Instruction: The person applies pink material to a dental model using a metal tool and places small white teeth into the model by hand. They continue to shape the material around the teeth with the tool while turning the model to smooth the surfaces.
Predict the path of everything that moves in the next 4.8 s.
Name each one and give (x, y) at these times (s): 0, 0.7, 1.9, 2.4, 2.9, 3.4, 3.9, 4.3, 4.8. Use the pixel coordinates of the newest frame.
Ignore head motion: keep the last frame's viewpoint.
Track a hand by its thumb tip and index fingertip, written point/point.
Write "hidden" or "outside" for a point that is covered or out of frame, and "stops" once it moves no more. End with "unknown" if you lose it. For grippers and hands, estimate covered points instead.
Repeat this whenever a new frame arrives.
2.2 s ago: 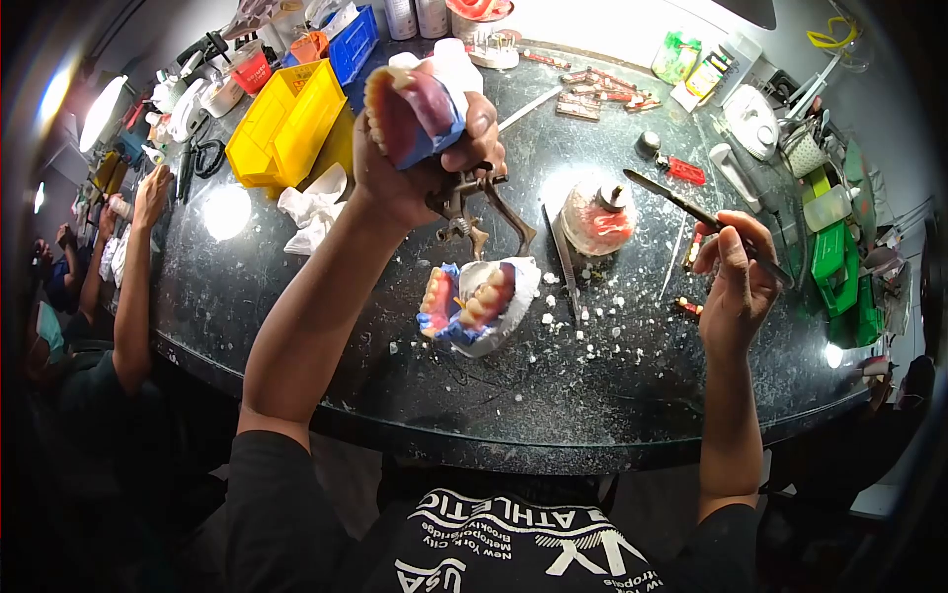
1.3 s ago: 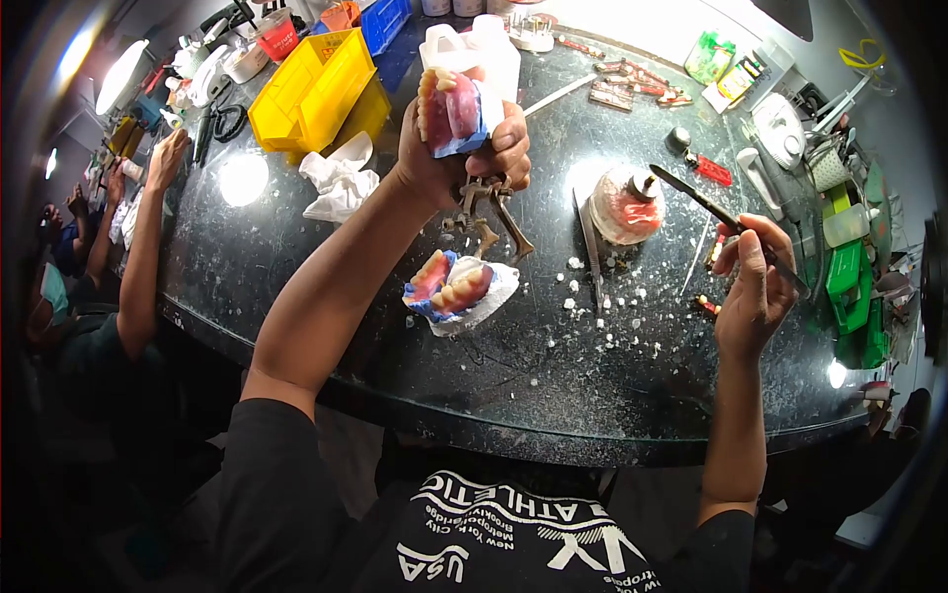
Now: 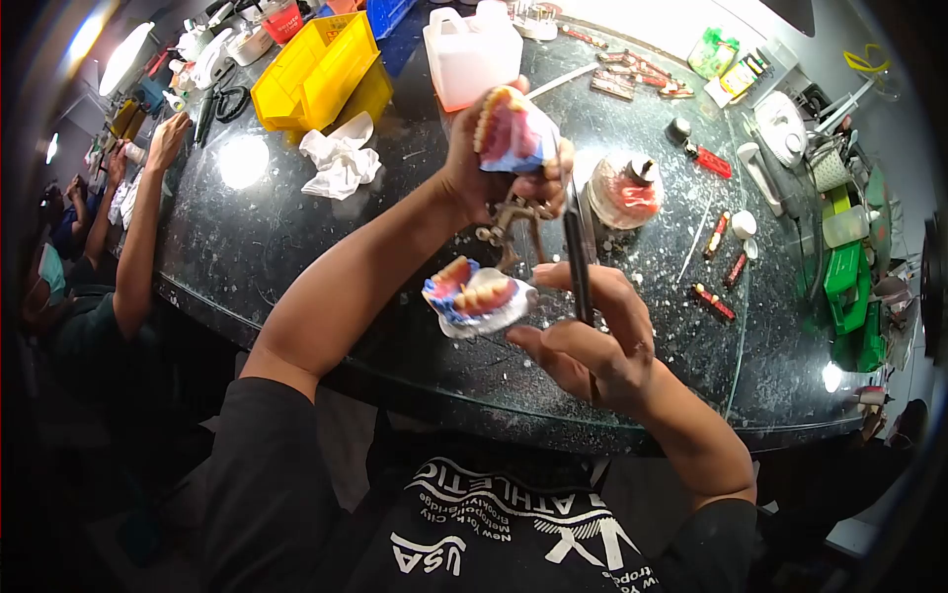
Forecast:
metal articulator with upper and lower denture models: (504, 219) (527, 242) (465, 173) (464, 175) (463, 176) (465, 176) (466, 176) (465, 174) (574, 55)
double-ended metal wax knife with dark handle: (578, 259) (587, 260) (521, 313) (518, 316) (516, 316) (520, 315) (521, 314) (671, 228) (790, 229)
left hand: (505, 76)/(538, 164) (524, 98)/(565, 155) (429, 51)/(478, 114) (435, 59)/(487, 115) (434, 60)/(512, 110) (441, 49)/(481, 115) (439, 51)/(481, 120) (440, 50)/(485, 119) outside/(607, 1)
right hand: (530, 339)/(546, 323) (526, 346)/(554, 332) (534, 344)/(529, 314) (532, 343)/(523, 315) (532, 341)/(524, 313) (539, 341)/(527, 312) (538, 340)/(528, 313) (685, 263)/(684, 233) (791, 229)/(796, 222)

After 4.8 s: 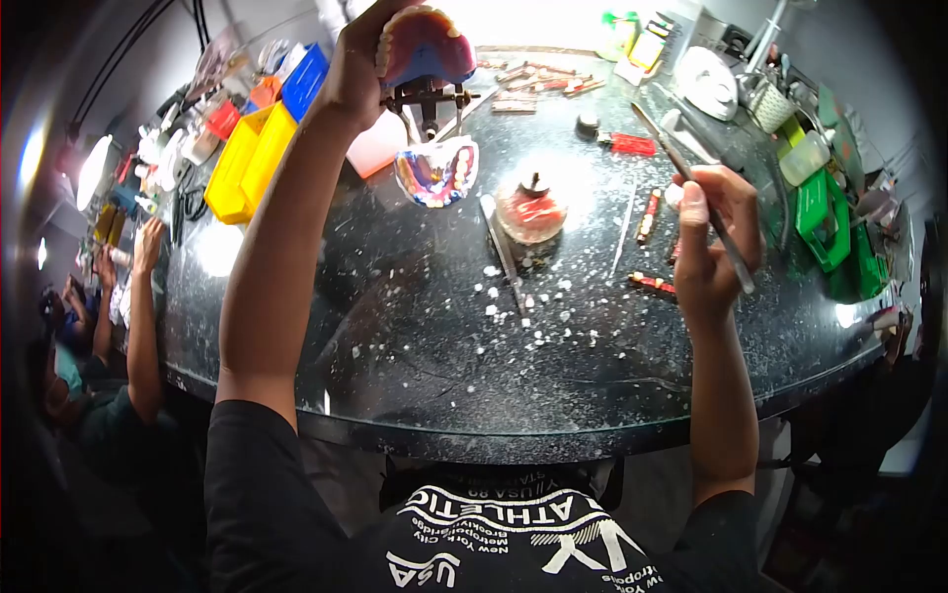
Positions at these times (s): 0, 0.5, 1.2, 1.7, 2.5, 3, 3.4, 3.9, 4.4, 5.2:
metal articulator with upper and lower denture models: (430, 101) (567, 93) (380, 220) (393, 221) (469, 346) (460, 345) stops
double-ended metal wax knife with dark handle: (693, 187) (774, 201) (641, 194) (632, 180) (578, 247) (565, 255) (562, 249) (563, 252) (576, 256) (583, 275)
left hand: outside/(446, 37) (525, 26)/outside (282, 147)/(354, 158) (310, 150)/(357, 151) (525, 438)/(513, 384) stops
right hand: (693, 187)/(698, 177) (761, 177)/(774, 180) (647, 194)/(634, 183) (655, 184)/(638, 171) (606, 239)/(590, 229) (586, 249)/(575, 240) (587, 240)/(573, 232) (588, 243)/(573, 235) (594, 254)/(585, 241) (591, 290)/(585, 261)

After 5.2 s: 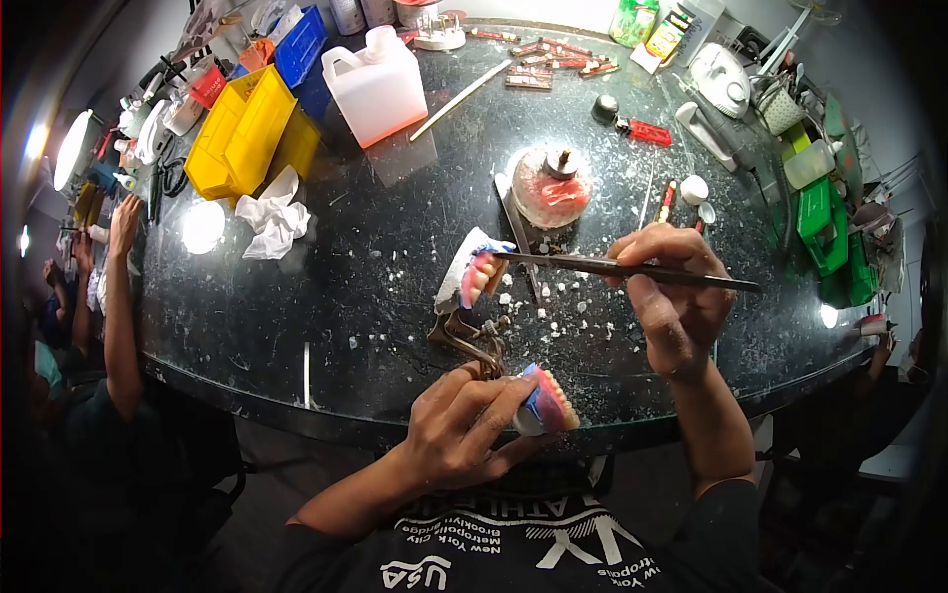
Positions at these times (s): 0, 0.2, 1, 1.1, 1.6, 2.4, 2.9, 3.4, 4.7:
double-ended metal wax knife with dark handle: (625, 270) (624, 271) (657, 175) (657, 180) (579, 329) (668, 187) (671, 189) (623, 263) (570, 314)
left hand: (544, 436)/(531, 381) (543, 433)/(534, 377) (544, 434)/(524, 383) (542, 434)/(524, 381) (538, 434)/(518, 376) (517, 451)/(457, 335) (523, 440)/(457, 333) (520, 440)/(453, 331) (495, 437)/(433, 325)
right hand: (631, 287)/(630, 256) (635, 285)/(632, 255) (690, 187)/(672, 170) (688, 194)/(670, 176) (583, 335)/(583, 322) (684, 202)/(677, 176) (684, 202)/(677, 179) (627, 275)/(626, 256) (553, 314)/(550, 298)

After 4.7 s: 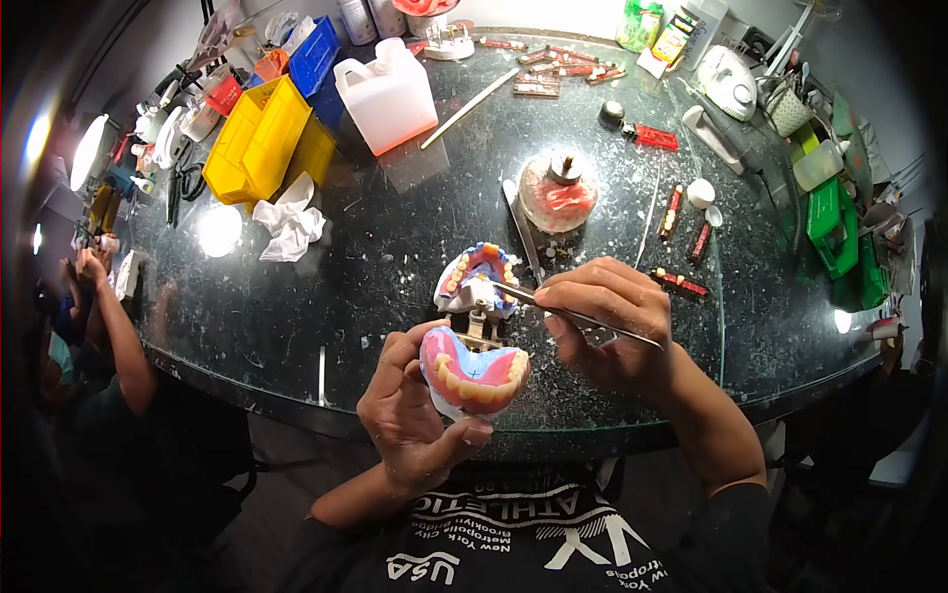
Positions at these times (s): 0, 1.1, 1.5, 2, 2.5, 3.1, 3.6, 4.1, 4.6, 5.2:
metal articulator with upper and lower denture models: (477, 329) (450, 227) (439, 230) (429, 232) (446, 226) (428, 226) (428, 224) (427, 222) (425, 224) (416, 229)
double-ended metal wax knife with dark handle: (570, 314) (642, 199) (642, 200) (645, 197) (669, 172) (576, 246) (575, 252) (581, 252) (577, 250) (584, 245)
left hand: (495, 431)/(439, 324) (387, 142)/(447, 153) (359, 145)/(425, 155) (377, 140)/(442, 150) (422, 129)/(457, 171) (414, 127)/(449, 167) (403, 135)/(437, 159) (401, 132)/(436, 142) (393, 131)/(435, 142) (379, 132)/(426, 155)
right hand: (555, 314)/(550, 298) (669, 194)/(655, 189) (671, 194)/(657, 189) (676, 193)/(661, 185) (688, 172)/(678, 163) (578, 250)/(572, 237) (570, 259)/(566, 244) (580, 257)/(577, 245) (579, 255)/(572, 243) (589, 243)/(581, 237)

